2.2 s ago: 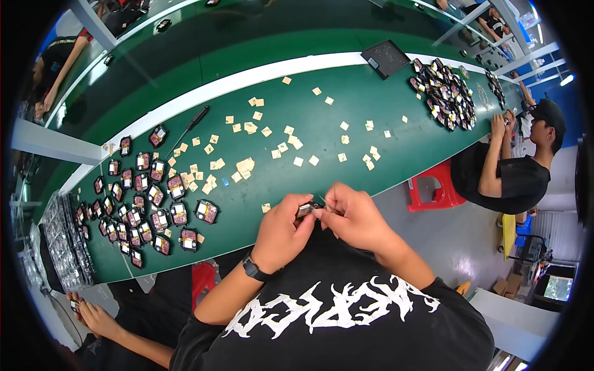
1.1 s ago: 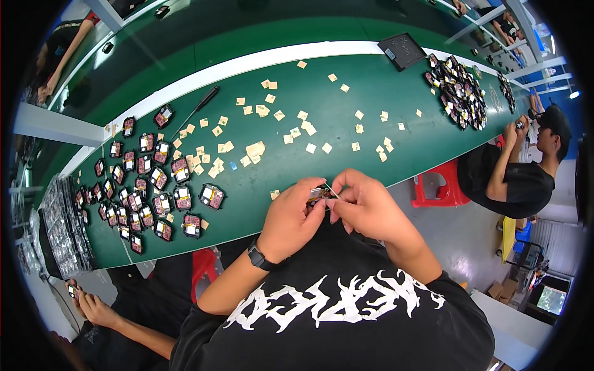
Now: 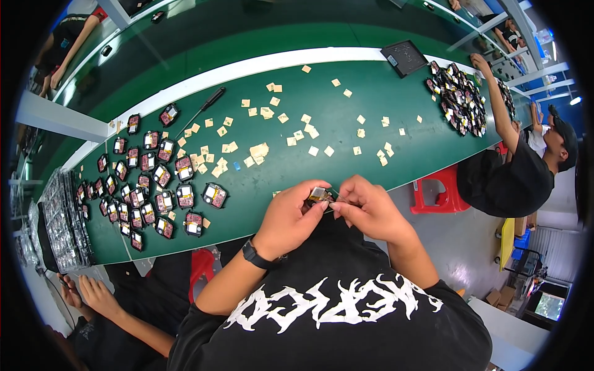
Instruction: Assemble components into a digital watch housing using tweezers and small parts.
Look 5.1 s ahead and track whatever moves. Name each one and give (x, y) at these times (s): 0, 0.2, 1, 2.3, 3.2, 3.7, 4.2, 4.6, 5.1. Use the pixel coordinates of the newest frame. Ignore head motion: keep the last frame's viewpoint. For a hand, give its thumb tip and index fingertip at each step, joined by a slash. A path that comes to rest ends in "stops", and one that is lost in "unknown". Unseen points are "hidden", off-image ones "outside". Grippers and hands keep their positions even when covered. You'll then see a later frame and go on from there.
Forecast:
black watch housing with red circuit board: (319, 197) (317, 196) (320, 192) (316, 185) (321, 190) (306, 191) (306, 195) (303, 189) (306, 182)
metal tweezers: (342, 199) (344, 195) (340, 186) (337, 191) (340, 180) (372, 187) (453, 137) (453, 120) (444, 133)
left hand: (321, 205)/(325, 188) (321, 206)/(325, 189) (322, 204)/(322, 183) (311, 193)/(322, 178) (317, 201)/(325, 181) (310, 190)/(316, 182) (307, 194)/(314, 188) (305, 188)/(312, 183) (311, 186)/(311, 168)
right hand: (335, 206)/(344, 200) (339, 203)/(348, 197) (334, 194)/(337, 193) (329, 195)/(331, 188) (321, 191)/(332, 182) (362, 168)/(358, 175) (445, 134)/(452, 127) (450, 117)/(453, 108) (453, 125)/(454, 116)

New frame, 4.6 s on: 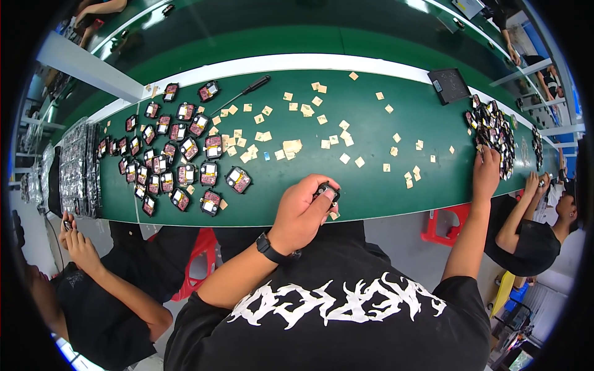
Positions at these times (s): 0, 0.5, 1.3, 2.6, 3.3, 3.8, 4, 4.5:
black watch housing with red circuit board: (327, 193) (331, 186) (291, 148) (269, 130) stops
black watch housing with red circuit board: (482, 145) (477, 152) (431, 172) (352, 194) (344, 190) (345, 194) (348, 196) (351, 193)
metal tweezers: (483, 158) (472, 169) (444, 195) (383, 216) (382, 202) (362, 208) (361, 207) (357, 209)
left hand: (329, 192)/(337, 189) (335, 192)/(339, 175) (280, 155)/(284, 132) (345, 191)/(352, 181) (340, 194)/(345, 176) (339, 198)/(346, 182) stops
right hand: (481, 154)/(486, 146) (482, 163)/(485, 154) (446, 189)/(446, 172) (376, 211)/(375, 196) (371, 199)/(380, 212) (363, 206)/(366, 201) (358, 208)/(363, 203) (350, 206)/(358, 206)

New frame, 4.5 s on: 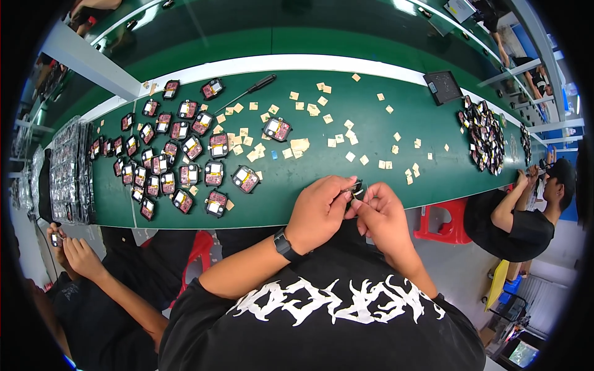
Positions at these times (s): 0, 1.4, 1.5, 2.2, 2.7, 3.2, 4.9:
black watch housing with red circuit board: (356, 190) (346, 185) (346, 185) (345, 184) (343, 182) (342, 184) (342, 189)
metal tweezers: (363, 206) (365, 189) (365, 189) (366, 194) (367, 189) (369, 196) (389, 189)
left hand: (345, 195)/(352, 184) (344, 190)/(345, 178) stops
right hand: (356, 203)/(363, 203) (359, 194)/(363, 191) (357, 193)/(363, 191) (352, 194)/(354, 189) (350, 191)/(349, 187) (351, 182)/(362, 181) (386, 191)/(384, 181)

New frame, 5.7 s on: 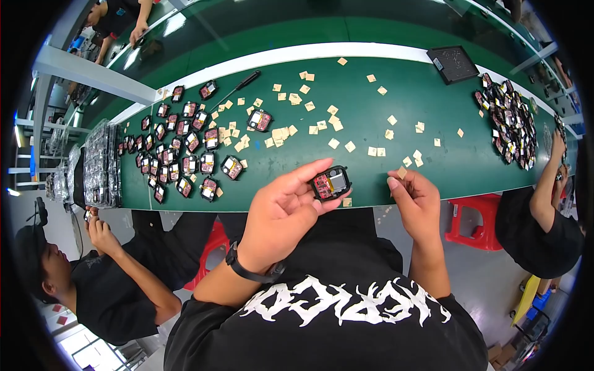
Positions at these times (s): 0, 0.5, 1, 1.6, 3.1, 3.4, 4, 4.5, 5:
black watch housing with red circuit board: (330, 184) (333, 199) (328, 197) (323, 192) (251, 208) (252, 213) (258, 225) (264, 227) (267, 221)
metal tweezers: (399, 182) (399, 183) (391, 203) (411, 234) (268, 227) (264, 230) (267, 242) (274, 243) (276, 236)
left hand: (318, 203)/(327, 159) (311, 221)/(335, 178) (315, 217)/(329, 171) (320, 209)/(326, 175) (228, 207)/(248, 186) (228, 209)/(249, 190) (235, 219)/(255, 202) (243, 218)/(263, 203) (244, 213)/(265, 200)
right hand: (392, 182)/(389, 179) (390, 183)/(389, 179) (395, 198)/(391, 209) (428, 204)/(407, 246) (291, 236)/(277, 221) (286, 239)/(273, 222) (289, 252)/(274, 234) (297, 258)/(283, 235) (300, 247)/(287, 226)

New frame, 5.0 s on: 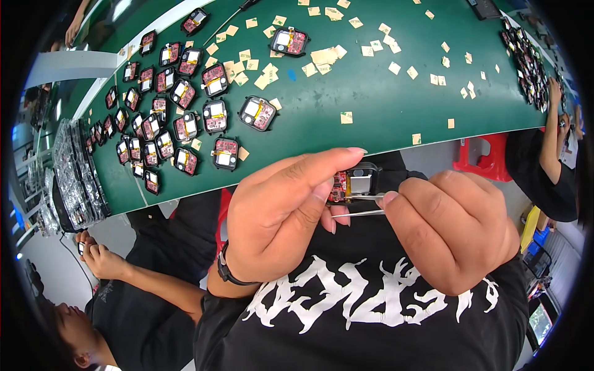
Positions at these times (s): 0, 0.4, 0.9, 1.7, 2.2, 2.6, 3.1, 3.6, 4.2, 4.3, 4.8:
black watch housing with red circuit board: (352, 184) (352, 180) (354, 184) (329, 172) (251, 65) (243, 44) stops
black watch housing with red circuit board: hidden hidden hidden hidden hidden hidden hidden hidden (433, 122) (421, 114) (401, 113)
metal tweezers: (376, 204) (376, 203) (379, 209) (421, 174) (430, 144) (508, 101) (510, 91) (513, 90) (438, 179) (439, 155) (426, 127)
left hand: (325, 181)/(347, 153) (327, 178)/(345, 148) (323, 180)/(351, 153) (322, 178)/(328, 150) (246, 72)/(243, 54) (245, 47)/(228, 31) (375, 166)/(380, 156) (372, 143)/(377, 138) (423, 94)/(428, 96) (415, 105)/(420, 91) (403, 125)/(403, 88)
right hand: (406, 210)/(404, 188) (406, 208)/(406, 189) (406, 215)/(406, 200) (426, 179)/(431, 170) (428, 148)/(434, 138) (507, 99)/(507, 101) (509, 94)/(513, 85) (517, 95)/(520, 94) (444, 154)/(444, 138) (442, 149)/(446, 129) (425, 130)/(436, 131)

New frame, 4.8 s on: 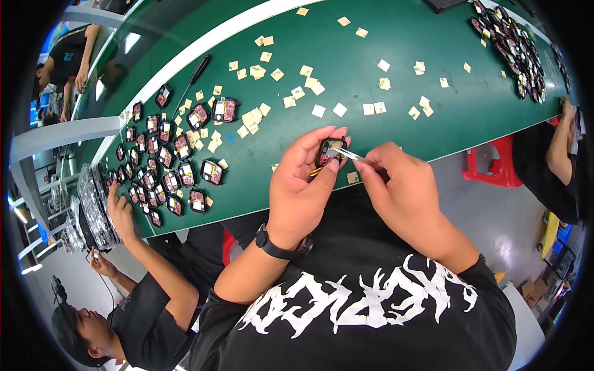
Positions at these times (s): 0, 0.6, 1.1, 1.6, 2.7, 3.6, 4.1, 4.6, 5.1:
black watch housing with red circuit board: (331, 153) (320, 148) (317, 150) (318, 150) (318, 148) (341, 159) (343, 163) (356, 161) (344, 159)
metal tweezers: (364, 161) (353, 161) (350, 161) (349, 163) (342, 158) (365, 191) (385, 156) (386, 168) (377, 151)
left hand: (335, 164)/(331, 127) (315, 156)/(312, 129) (310, 154)/(307, 129) (308, 151)/(309, 133) (315, 163)/(313, 117) (339, 174)/(334, 129) (338, 170)/(337, 131) (338, 171)/(353, 135) (338, 171)/(341, 132)
right hand: (363, 165)/(376, 164) (345, 163)/(357, 169) (341, 166)/(353, 168) (340, 169)/(355, 170) (337, 169)/(337, 164) (360, 189)/(347, 165) (365, 171)/(368, 156) (366, 172)/(370, 165) (353, 162)/(358, 162)

